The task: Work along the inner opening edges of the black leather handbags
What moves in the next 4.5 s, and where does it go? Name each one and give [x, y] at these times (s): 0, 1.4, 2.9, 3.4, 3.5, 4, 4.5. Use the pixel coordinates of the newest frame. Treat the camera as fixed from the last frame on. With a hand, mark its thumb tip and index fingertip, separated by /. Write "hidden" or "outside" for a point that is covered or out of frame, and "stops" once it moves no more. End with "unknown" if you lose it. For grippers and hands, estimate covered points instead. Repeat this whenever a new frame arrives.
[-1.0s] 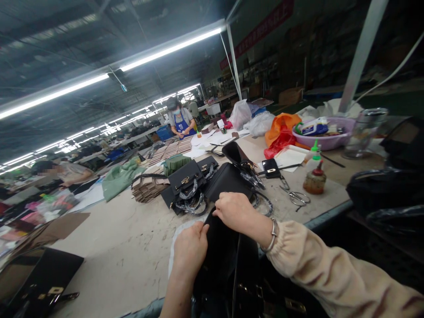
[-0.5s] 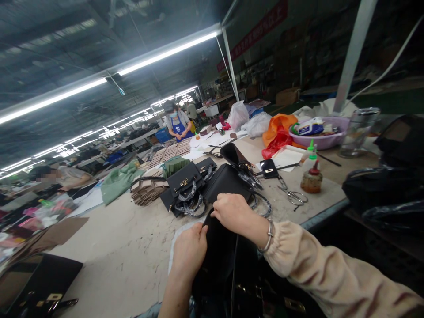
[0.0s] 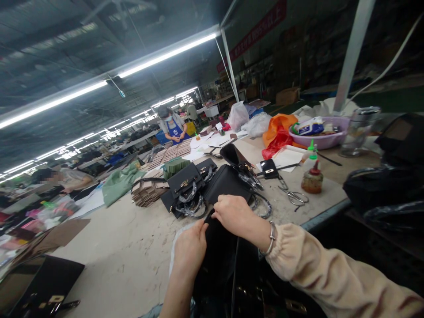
black leather handbag: [227, 265] [224, 265] [215, 275] [224, 255] [221, 254] stops
left hand: [204, 226]/[206, 227] [214, 212]/[212, 221] [182, 276]/[185, 301] [212, 241]/[215, 232] [218, 238]/[221, 231] [212, 230]/[211, 234] [210, 224]/[208, 234]
right hand: [213, 215]/[219, 214] outside/[242, 250] [236, 242]/[211, 213] [226, 236]/[209, 212] [226, 237]/[208, 213] [224, 234]/[216, 222] [221, 228]/[219, 227]

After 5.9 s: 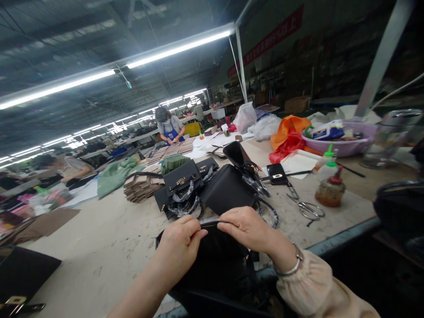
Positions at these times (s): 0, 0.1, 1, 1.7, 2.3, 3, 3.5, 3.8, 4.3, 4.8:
black leather handbag: [213, 269] [214, 269] [215, 268] [216, 270] [215, 272] [212, 274] [205, 272] [204, 272] [208, 272] [210, 268]
left hand: [204, 229]/[200, 241] [203, 229]/[199, 239] [204, 229]/[200, 240] [203, 228]/[200, 239] [204, 227]/[199, 240] [202, 231]/[197, 241] [194, 228]/[191, 239] [194, 235]/[191, 244] [193, 228]/[190, 239] [193, 225]/[189, 234]
right hand: [219, 226]/[215, 228] [220, 225]/[214, 225] [227, 225]/[225, 230] [217, 234]/[217, 229] [217, 231]/[216, 231] [221, 225]/[215, 231] [219, 223]/[213, 227] stops

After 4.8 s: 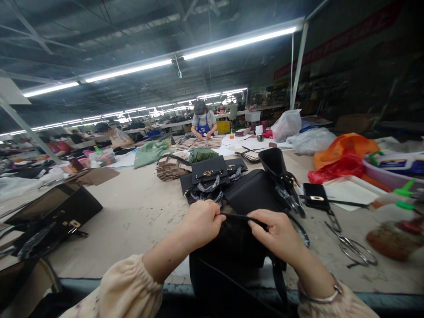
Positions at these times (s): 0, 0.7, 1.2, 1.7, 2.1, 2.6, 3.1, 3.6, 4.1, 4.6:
left hand: [223, 216]/[218, 223] [224, 218]/[218, 226] [223, 218]/[217, 226] [222, 222]/[216, 229] [214, 220]/[211, 225] [213, 216]/[208, 223] [213, 216]/[208, 223] [213, 218]/[209, 228] [216, 222]/[212, 229] [216, 226]/[215, 234]
right hand: [252, 222]/[246, 226] [237, 219]/[235, 223] [234, 225]/[233, 222] [231, 219]/[237, 229] [232, 220]/[239, 229] [233, 220]/[238, 229] [231, 221]/[238, 229] [225, 229]/[233, 228] [232, 222]/[238, 225] [234, 222]/[239, 226]

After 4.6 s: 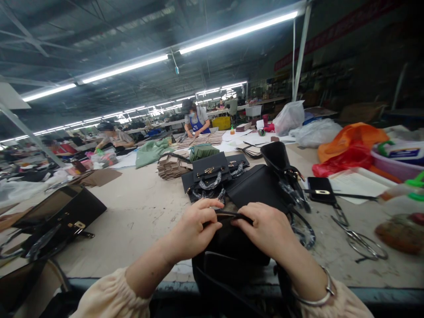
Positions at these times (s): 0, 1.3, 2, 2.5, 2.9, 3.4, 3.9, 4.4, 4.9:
black leather handbag: [236, 261] [235, 263] [228, 274] [221, 300] outside [234, 309] [239, 293] [239, 310] [237, 303]
left hand: [218, 225]/[216, 233] [213, 214]/[214, 221] [213, 215]/[217, 217] [211, 228]/[215, 233] [194, 243]/[207, 229] [229, 234]/[228, 226] [236, 221]/[233, 224] [231, 222]/[229, 225] [227, 223]/[226, 226]
right hand: [236, 220]/[241, 224] [234, 221]/[236, 224] [235, 219]/[237, 227] [222, 234]/[234, 241] [234, 247]/[247, 256] [249, 240]/[260, 254] [256, 243]/[269, 260] [249, 247]/[269, 261] [236, 231]/[255, 249]

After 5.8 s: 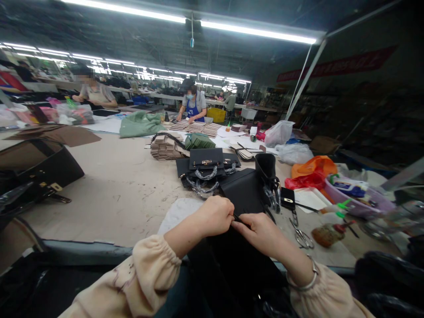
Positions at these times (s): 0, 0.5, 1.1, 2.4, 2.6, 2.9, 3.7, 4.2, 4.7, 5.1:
black leather handbag: [235, 269] [243, 262] [236, 261] [232, 260] [233, 261] [235, 262] [236, 262] [237, 260] [235, 256] [234, 256]
left hand: [230, 217]/[229, 220] [227, 238]/[228, 206] [216, 219]/[224, 211] [228, 210]/[223, 212] [228, 209]/[224, 210] [230, 209]/[225, 211] [230, 207]/[226, 208] [231, 208]/[226, 209] [225, 214]/[226, 201] [222, 209]/[221, 212]
right hand: [235, 222]/[244, 235] [237, 218]/[240, 227] [237, 221]/[239, 229] [237, 222]/[240, 232] [237, 222]/[242, 233] [238, 221]/[243, 234] [235, 220]/[244, 231] [236, 212]/[241, 223] stops

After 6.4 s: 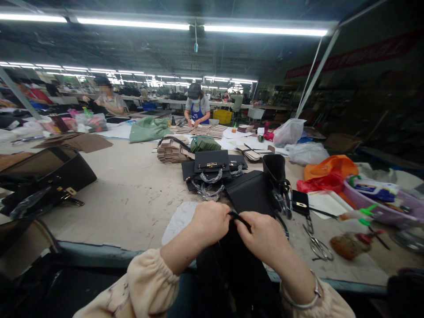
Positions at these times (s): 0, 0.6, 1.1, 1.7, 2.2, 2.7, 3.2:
black leather handbag: [237, 267] [235, 264] [226, 271] [227, 275] [226, 275] [226, 272] [227, 270]
left hand: [230, 215]/[226, 219] [213, 231]/[212, 212] [200, 223]/[207, 214] [203, 222]/[209, 219] [211, 227]/[214, 231] [215, 227]/[220, 220] [214, 217]/[213, 221]
right hand: [240, 220]/[243, 228] [239, 216]/[241, 226] [234, 217]/[234, 225] stops

